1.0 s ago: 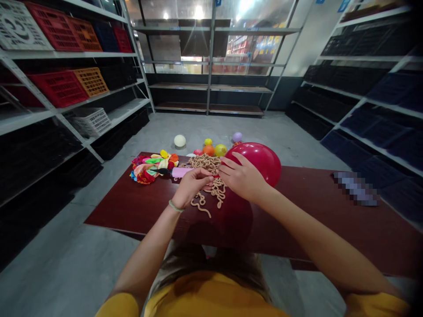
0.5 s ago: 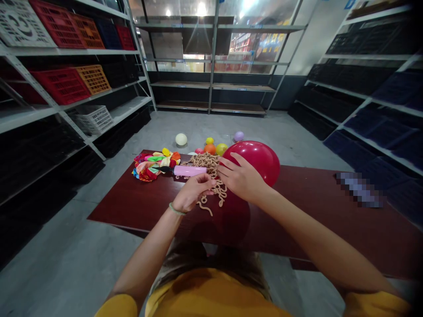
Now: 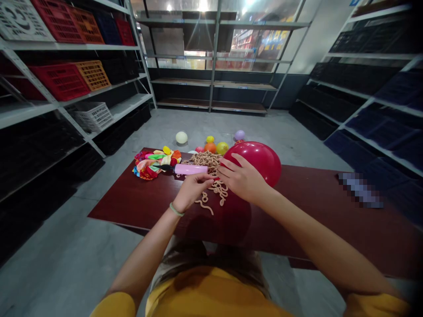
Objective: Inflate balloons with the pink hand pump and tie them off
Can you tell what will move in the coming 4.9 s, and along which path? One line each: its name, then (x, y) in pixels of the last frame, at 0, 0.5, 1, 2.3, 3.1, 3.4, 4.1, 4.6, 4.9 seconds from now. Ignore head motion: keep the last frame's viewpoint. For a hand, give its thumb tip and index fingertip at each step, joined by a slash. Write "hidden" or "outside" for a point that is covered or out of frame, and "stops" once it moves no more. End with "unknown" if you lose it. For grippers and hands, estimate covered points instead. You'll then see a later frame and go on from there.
red balloon: (256, 163) (237, 148) (205, 145) (237, 184) (234, 171) (227, 146) (230, 143) (233, 183) (233, 188)
short beige rope piece: hidden hidden (221, 195) (214, 167) (213, 170) (215, 170) (214, 176) (224, 170) (225, 174)
left hand: (216, 181)/(214, 179) (206, 169)/(205, 171) (199, 168)/(198, 170) (211, 174)/(210, 175) (211, 172)/(208, 173) (209, 169)/(206, 172) (208, 171)/(208, 173) (216, 177)/(217, 170) (218, 184)/(220, 179)
right hand: (223, 177)/(218, 176) (223, 175)/(209, 166) (215, 190)/(213, 187) (218, 157)/(215, 161) (224, 170)/(218, 170) (226, 173)/(224, 172) (221, 178)/(219, 180) (235, 160)/(228, 160) (235, 164)/(226, 161)

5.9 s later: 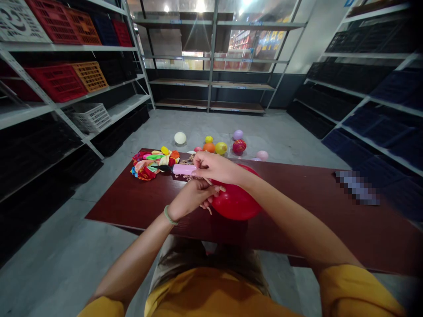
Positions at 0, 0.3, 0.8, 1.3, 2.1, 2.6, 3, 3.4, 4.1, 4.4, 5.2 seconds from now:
red balloon: (236, 196) (233, 188) (230, 188) (228, 169) (225, 182) (223, 174) (220, 178) (223, 185) (218, 179) (218, 172) (216, 146)
short beige rope piece: (204, 178) (211, 180) (214, 175) (212, 182) (207, 178) (206, 175) (204, 176) (206, 179) (208, 175) (211, 174) (208, 174)
left hand: (221, 187)/(219, 195) (212, 178)/(212, 189) (211, 178)/(213, 188) (210, 180)/(209, 180) (210, 178)/(207, 178) (208, 175)/(204, 174) (206, 177)/(203, 176) (209, 177)/(204, 177) (205, 174)/(202, 176) (207, 173)/(203, 174) (217, 175)/(214, 176)
right hand: (194, 171)/(197, 169) (213, 170)/(213, 167) (218, 171)/(216, 175) (221, 185)/(217, 186) (212, 176)/(212, 178) (211, 177)/(212, 179) (213, 171)/(210, 172) (209, 175)/(210, 179) (218, 171)/(216, 173) (224, 172)/(219, 172) (249, 159)/(261, 151)

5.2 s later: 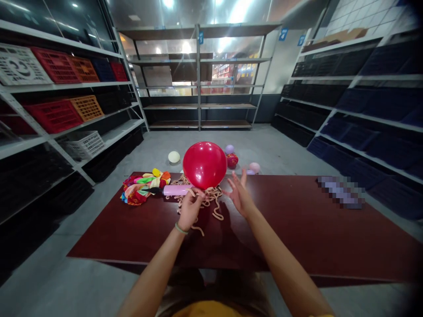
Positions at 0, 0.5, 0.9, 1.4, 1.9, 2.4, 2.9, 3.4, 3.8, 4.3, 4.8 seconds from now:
red balloon: (205, 165) (211, 173) (217, 170) (220, 140) (223, 170) stops
green balloon: hidden hidden hidden hidden hidden (142, 180) (141, 183) (152, 181) (181, 187) (177, 193) (145, 200)
short beige rope piece: (196, 194) (205, 199) hidden hidden hidden hidden hidden hidden hidden hidden hidden
left hand: (205, 193)/(202, 195) (214, 205)/(214, 206) (202, 181)/(192, 164) (216, 150)/(211, 144) (190, 160)/(191, 158) (123, 195)/(127, 195) (128, 195)/(133, 197) (147, 191)/(153, 187) (190, 196)/(191, 196) (184, 203)/(187, 204) (150, 200)/(156, 200)
right hand: (233, 176)/(244, 167) (223, 183)/(236, 166) (230, 177)/(242, 161) (238, 150)/(244, 145) (207, 163)/(206, 163) (153, 182)/(149, 181) (138, 178)/(139, 174) (151, 178)/(154, 177) (182, 184)/(184, 181) (178, 184)/(177, 183) (175, 194)/(169, 186)

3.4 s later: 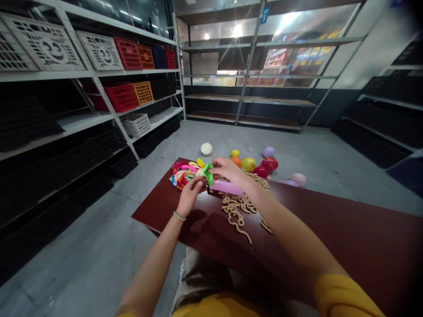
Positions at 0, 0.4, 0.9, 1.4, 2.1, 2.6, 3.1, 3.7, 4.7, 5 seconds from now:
green balloon: (208, 173) (238, 187) (232, 191) (199, 190) (218, 179) (229, 182) (226, 182) (198, 162) (198, 161) (219, 169)
pink hand pump: (225, 188) (225, 188) (225, 188) (216, 185) (261, 214) (273, 220) (256, 214) (265, 227) (262, 236) (251, 222)
left hand: (202, 182)/(204, 178) (247, 199)/(244, 199) (239, 204)/(239, 205) (204, 192)/(207, 192) (221, 179)/(222, 176) (235, 181)/(234, 178) (231, 180)/(233, 185) (209, 168)/(209, 174) (210, 170)/(209, 175) (231, 182)/(230, 188)
right hand: (208, 171)/(209, 169) (238, 184)/(241, 181) (232, 182)/(230, 181) (221, 190)/(216, 180) (269, 228)/(260, 208) (277, 232)/(270, 211) (258, 228)/(257, 205) (270, 241)/(268, 219) (267, 252)/(264, 231) (254, 235)/(252, 219)

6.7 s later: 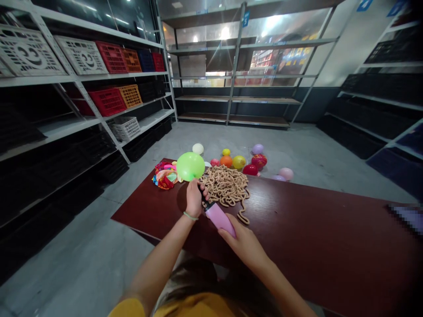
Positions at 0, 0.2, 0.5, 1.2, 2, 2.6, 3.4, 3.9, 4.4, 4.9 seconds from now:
green balloon: (190, 166) (170, 153) (171, 160) (173, 156) (172, 149) (184, 159) (183, 162) (173, 156) (181, 159) (180, 158)
pink hand pump: (217, 217) (225, 224) (225, 223) (231, 227) (239, 230) (226, 219) (219, 214) (235, 225) (229, 221) (226, 217)
left hand: (199, 178)/(199, 183) (188, 169)/(187, 173) (190, 173)/(188, 177) (184, 171)/(184, 175) (192, 169)/(192, 174) (198, 175)/(201, 181) (197, 175)/(199, 181) (195, 170)/(196, 177) (194, 171)/(196, 178) (199, 174)/(200, 180)
right hand: (223, 229)/(223, 215) (231, 238)/(230, 220) (230, 235)/(229, 218) (236, 240)/(237, 220) (245, 244)/(243, 226) (232, 232)/(231, 218) (225, 226)/(224, 213) (240, 236)/(239, 221) (235, 235)/(233, 218) (232, 228)/(228, 218)

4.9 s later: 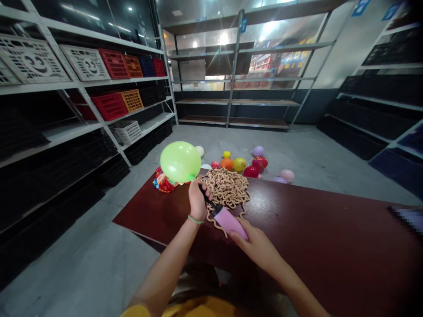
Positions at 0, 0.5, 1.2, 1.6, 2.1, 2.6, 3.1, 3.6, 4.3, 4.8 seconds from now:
green balloon: (180, 162) (169, 151) (189, 161) (173, 156) (183, 164) (176, 158) (184, 160) (172, 158) (184, 159) (197, 157)
pink hand pump: (227, 220) (237, 231) (226, 221) (237, 234) (222, 221) (228, 224) (231, 225) (231, 187) (219, 188) (224, 189)
left hand: (199, 178)/(201, 184) (193, 170)/(194, 176) (199, 177)/(202, 184) (194, 174)/(196, 180) (197, 180)/(200, 186) (198, 178)/(200, 184) (191, 176)/(194, 183) (192, 183)/(195, 186) (194, 186)/(196, 192) (197, 188)/(199, 195)
right hand: (232, 232)/(229, 221) (242, 244)/(237, 227) (231, 235)/(228, 223) (240, 246)/(238, 231) (226, 233)/(226, 221) (232, 235)/(232, 223) (237, 238)/(236, 221) (240, 195)/(238, 183) (226, 193)/(224, 181) (218, 206)/(217, 204)

